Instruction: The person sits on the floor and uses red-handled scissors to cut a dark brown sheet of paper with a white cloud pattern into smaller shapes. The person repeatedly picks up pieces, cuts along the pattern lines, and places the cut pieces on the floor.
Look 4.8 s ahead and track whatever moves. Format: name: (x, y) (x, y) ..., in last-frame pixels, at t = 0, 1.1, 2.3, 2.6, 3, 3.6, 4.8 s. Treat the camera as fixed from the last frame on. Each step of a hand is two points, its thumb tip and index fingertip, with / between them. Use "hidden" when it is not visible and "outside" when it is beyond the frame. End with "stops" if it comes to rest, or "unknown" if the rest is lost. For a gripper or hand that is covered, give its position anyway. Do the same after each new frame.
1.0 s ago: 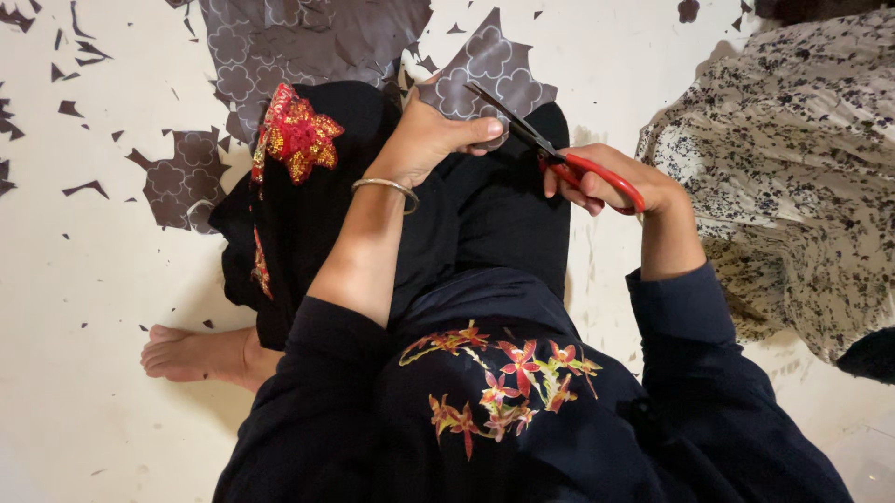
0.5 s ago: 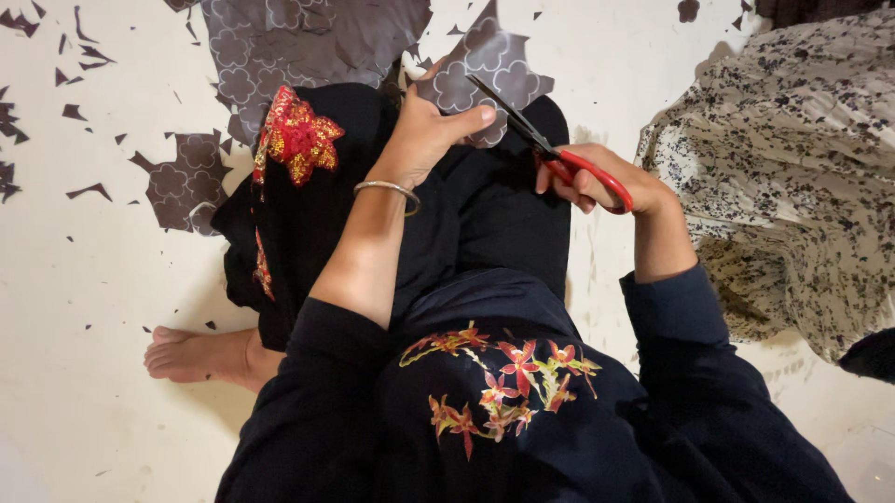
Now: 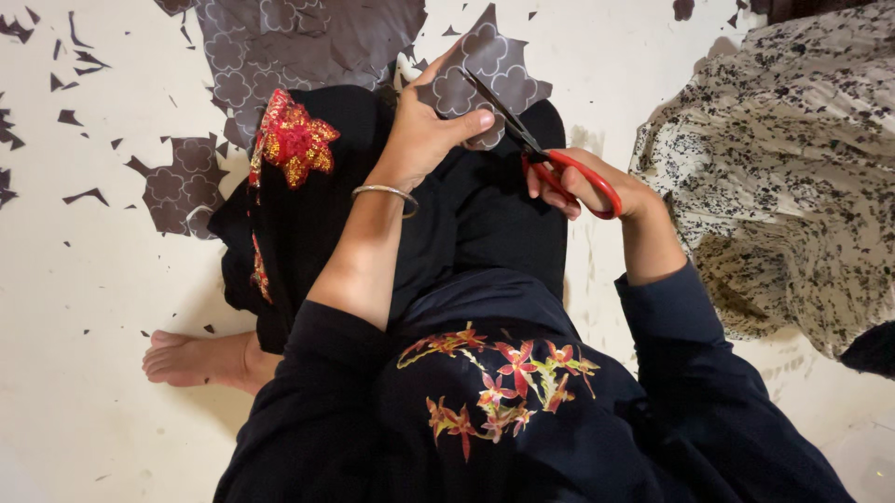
red-handled scissors: (541, 155) (541, 155) (513, 163) (557, 173) (537, 166) stops
small brown cloud-patterned paper piece: (484, 75) (488, 78) (459, 35) (467, 42) (499, 66) (501, 70) (508, 78)
left hand: (490, 118)/(467, 47) (492, 127)/(475, 31) (445, 69)/(436, 32) (454, 77)/(446, 35) (471, 91)/(478, 53) (478, 107)/(483, 40) (480, 112)/(485, 46)
right hand: (577, 174)/(542, 197) (582, 179)/(549, 195) (530, 183)/(496, 195) (588, 205)/(537, 208) (561, 190)/(529, 205) (556, 193)/(518, 198) (590, 186)/(520, 214)

